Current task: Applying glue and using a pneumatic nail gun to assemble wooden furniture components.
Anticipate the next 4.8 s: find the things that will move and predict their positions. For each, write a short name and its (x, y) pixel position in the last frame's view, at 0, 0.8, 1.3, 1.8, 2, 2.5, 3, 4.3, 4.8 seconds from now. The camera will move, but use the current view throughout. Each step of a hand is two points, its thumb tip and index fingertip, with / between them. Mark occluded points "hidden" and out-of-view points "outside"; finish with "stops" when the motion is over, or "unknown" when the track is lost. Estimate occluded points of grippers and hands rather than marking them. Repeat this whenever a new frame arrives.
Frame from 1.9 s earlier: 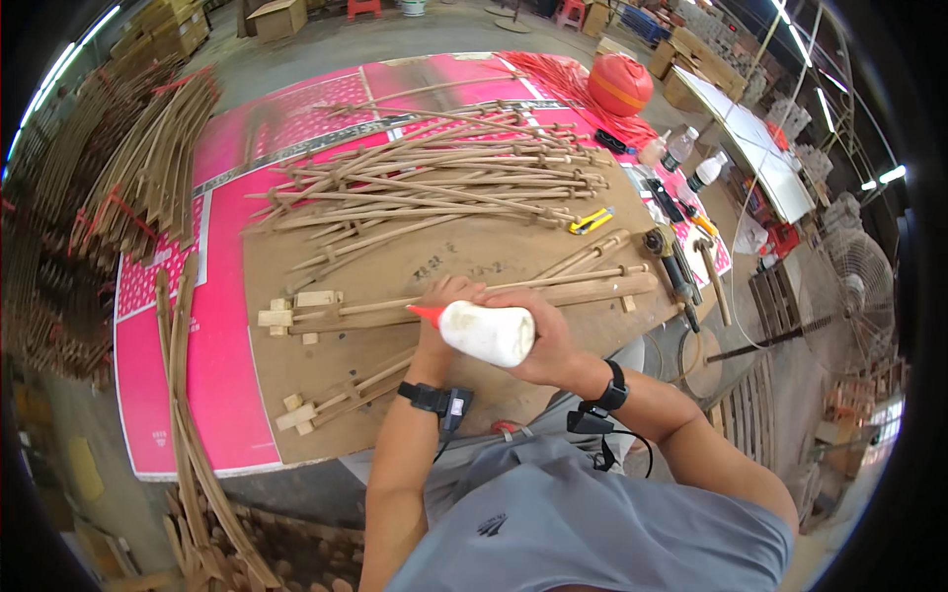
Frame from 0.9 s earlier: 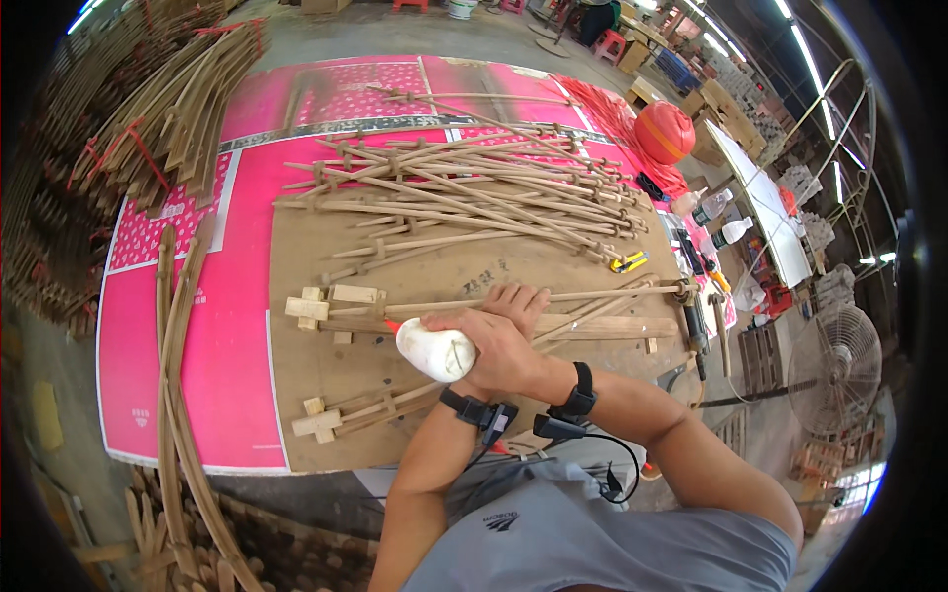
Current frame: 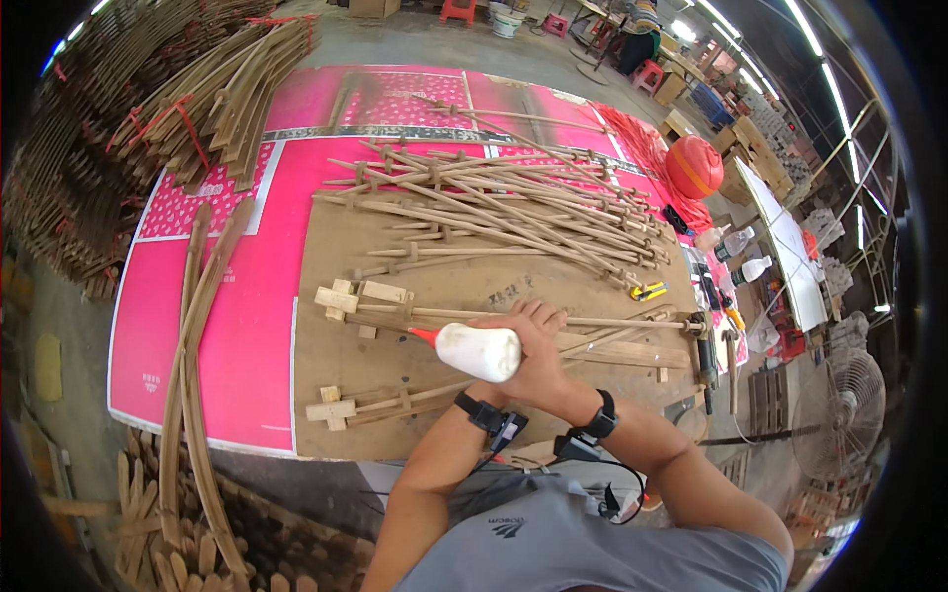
white glue bottle with red nozzle: (474, 351) (592, 395) stops
pneumatic nail gun: (705, 349) (705, 349) (705, 349) (705, 349) (705, 349) (705, 349) (692, 332) (638, 337) (626, 338)
crossed wooden slat and rod assembly: (584, 334) (565, 341) (553, 336) (556, 337) (554, 338) (558, 341) (555, 341) (566, 345) (560, 348)
left hand: (558, 337)/(562, 317) (530, 337)/(531, 329) (505, 328)/(506, 320) (504, 332)/(504, 325) (506, 333)/(505, 327) (509, 335)/(511, 327) (507, 336)/(508, 328) (526, 339)/(527, 332) (527, 340)/(526, 332)
right hand: (483, 365)/(480, 329) (590, 389)/(558, 400) (573, 392)/(547, 408) (602, 402)/(581, 416) (629, 393)/(608, 404) (687, 346)/(700, 340) (675, 337)/(694, 326) (621, 351)/(620, 335) (611, 356)/(615, 344)

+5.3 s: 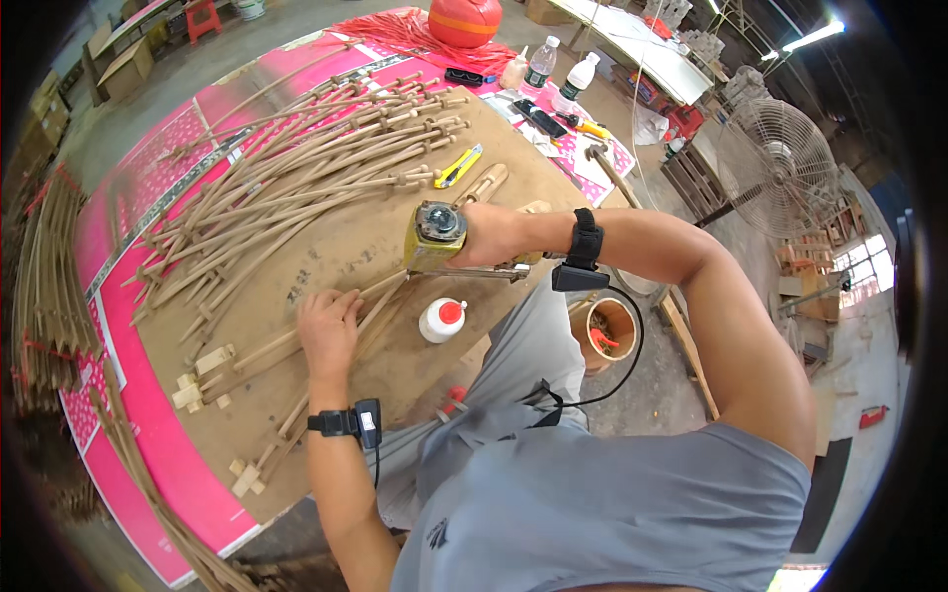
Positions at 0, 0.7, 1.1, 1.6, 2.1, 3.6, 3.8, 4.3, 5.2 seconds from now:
white glue bottle with red nozzle: (441, 320) (441, 320) (441, 320) (441, 320) (441, 320) (426, 303) (436, 278) (461, 272) (461, 272)
pneumatic nail gun: (452, 241) (458, 240) (460, 249) (525, 216) (558, 179) (571, 187) stops
crossed wooden slat and rod assembly: (397, 286) (400, 284) (397, 286) (400, 276) (386, 283) (311, 310) (305, 304) (282, 304) (292, 333)
left hand: (356, 303)/(353, 296) (357, 305)/(354, 297) (356, 307)/(353, 299) (349, 308)/(343, 298) (366, 337)/(341, 284) (324, 457)/(264, 398) (329, 468)/(267, 418) (338, 472)/(268, 431) (355, 482)/(294, 447)
right hand: (452, 267)/(451, 247) (453, 266)/(451, 248) (452, 275)/(443, 256) (508, 237)/(504, 208) (557, 202)/(556, 182) (433, 334)/(428, 296) (439, 307)/(441, 270) (473, 339)/(485, 288) (397, 420)/(367, 375)

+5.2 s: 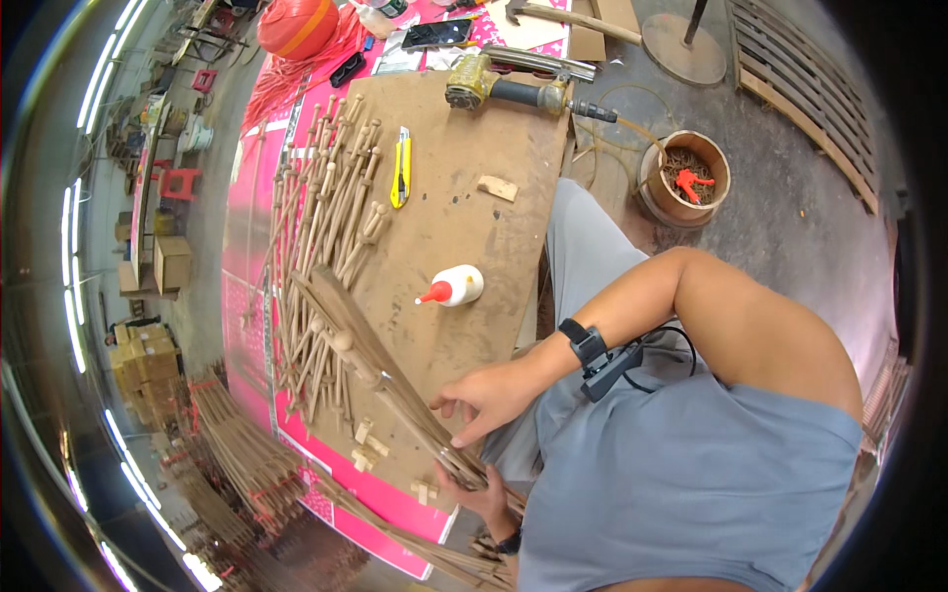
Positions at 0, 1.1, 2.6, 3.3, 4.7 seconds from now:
crossed wooden slat and rod assembly: (393, 388) (437, 461) (396, 470) (393, 547) hidden
left hand: (490, 466)/(435, 463) (416, 509)/(403, 456) (430, 460)/(359, 472) (418, 537)/(374, 552) (416, 429)/(358, 433)
right hand: (460, 444)/(438, 408) (472, 489)/(469, 468) (466, 493)/(444, 474) (414, 428)/(412, 418) (650, 169)/(653, 172)

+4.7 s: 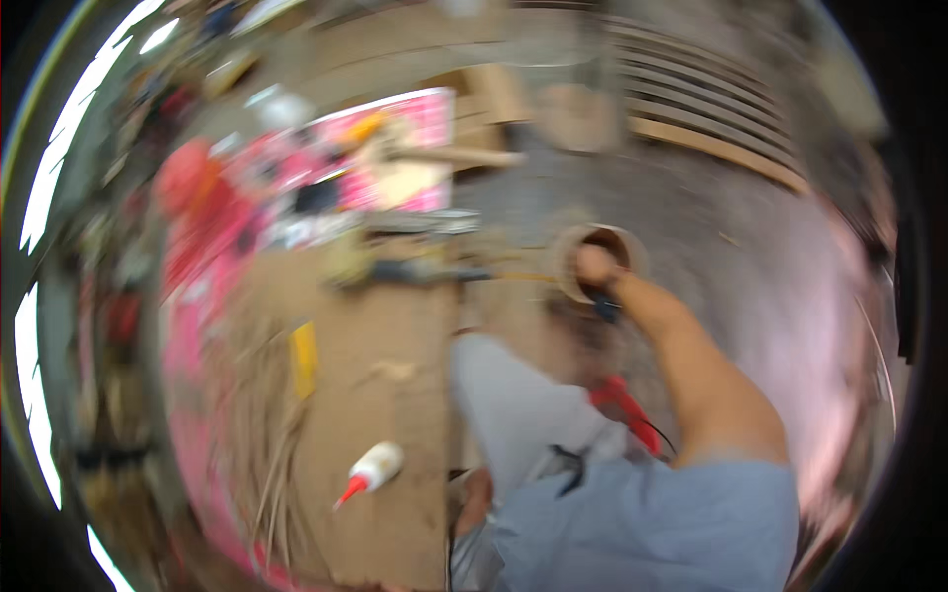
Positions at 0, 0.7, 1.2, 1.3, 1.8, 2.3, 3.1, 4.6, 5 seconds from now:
crossed wooden slat and rod assembly: hidden (373, 568) (373, 563) (376, 560) (405, 558) (390, 572) (387, 563) (411, 572) (396, 586)
tan rubber band: hidden hidden hidden hidden (458, 487) (354, 549) (369, 548) outside outside
left hand: (379, 575)/(330, 583) (412, 560)/(356, 564) (412, 562)/(350, 566) (417, 559)/(354, 562) (441, 555)/(373, 559) (434, 574)/(373, 578) (430, 566)/(375, 565) (447, 569)/(398, 573) (436, 585)/(395, 588)
right hand: (569, 268)/(573, 269) (592, 260)/(593, 262) (603, 253)/(606, 253) (601, 246)/(606, 251) (475, 493)/(479, 491) (372, 562)/(369, 557) (381, 558)/(378, 556) outside/(395, 590) outside

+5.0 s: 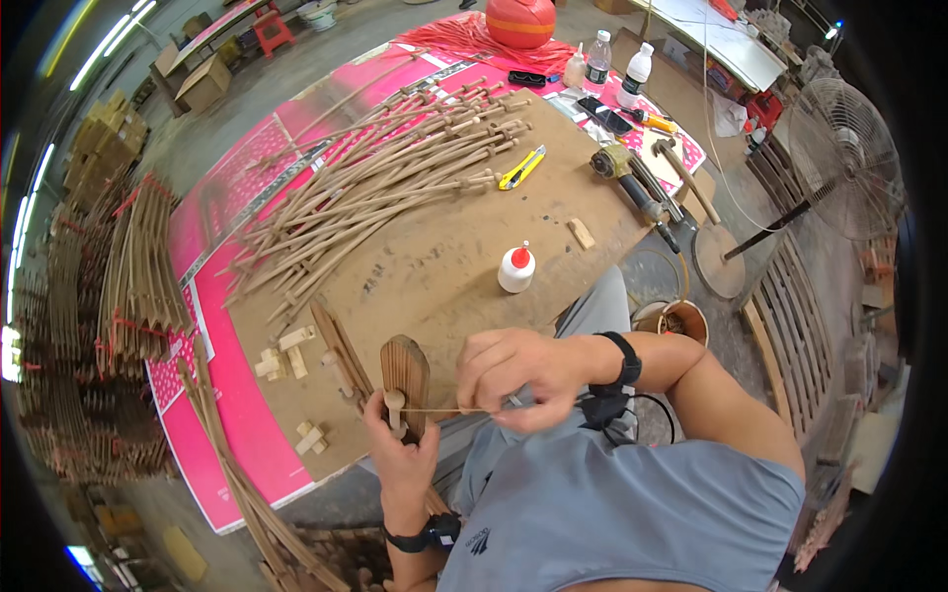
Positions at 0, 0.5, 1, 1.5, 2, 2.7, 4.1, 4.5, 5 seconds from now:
crossed wooden slat and rod assembly: (385, 389) (406, 395) (396, 385) (386, 376) (416, 431) (493, 300) (438, 207) (309, 199) (346, 323)
tan rubber band: (437, 410) (449, 368) (431, 330) (419, 304) (571, 258) (648, 27) hidden hidden hidden
left hand: (427, 420)/(381, 390) (439, 419)/(392, 388) (445, 392)/(399, 365) (427, 388)/(368, 358) (512, 392)/(469, 361) (380, 497)/(319, 453) (406, 506)/(391, 440) (380, 455)/(367, 409) (362, 360)/(345, 332)
right hand: (501, 414)/(505, 406) (457, 307)/(455, 330) (447, 333)/(436, 310) (482, 389)/(472, 366) (443, 460)/(412, 437) (531, 260)/(481, 212) (455, 142)/(432, 132) (367, 143)/(362, 143) (684, 282)/(682, 289)

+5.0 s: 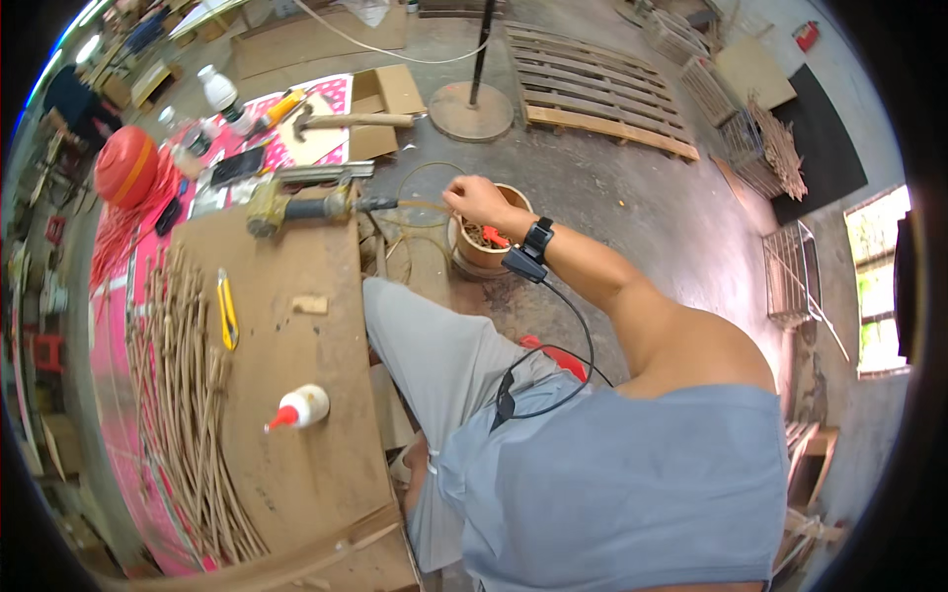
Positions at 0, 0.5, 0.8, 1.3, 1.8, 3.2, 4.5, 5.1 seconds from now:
crossed wooden slat and rod assembly: (289, 565) (243, 589) outside outside outside outside stops
tan rubber band: hidden hidden hidden (478, 209) (370, 516) (346, 524) (366, 533) (367, 534)
left hand: (322, 576)/(298, 564) (265, 546)/(242, 546) outside/(231, 588) outside/(252, 588) outside (333, 546)/(328, 509) (350, 551)/(343, 520) (346, 572)/(335, 546)
right hand: (439, 200)/(446, 202) (473, 242)/(478, 242) (485, 229)/(490, 228) (490, 197)/(480, 200) (404, 516)/(354, 511) (373, 528)/(314, 511) (393, 531)/(334, 517) (408, 518)/(399, 522)

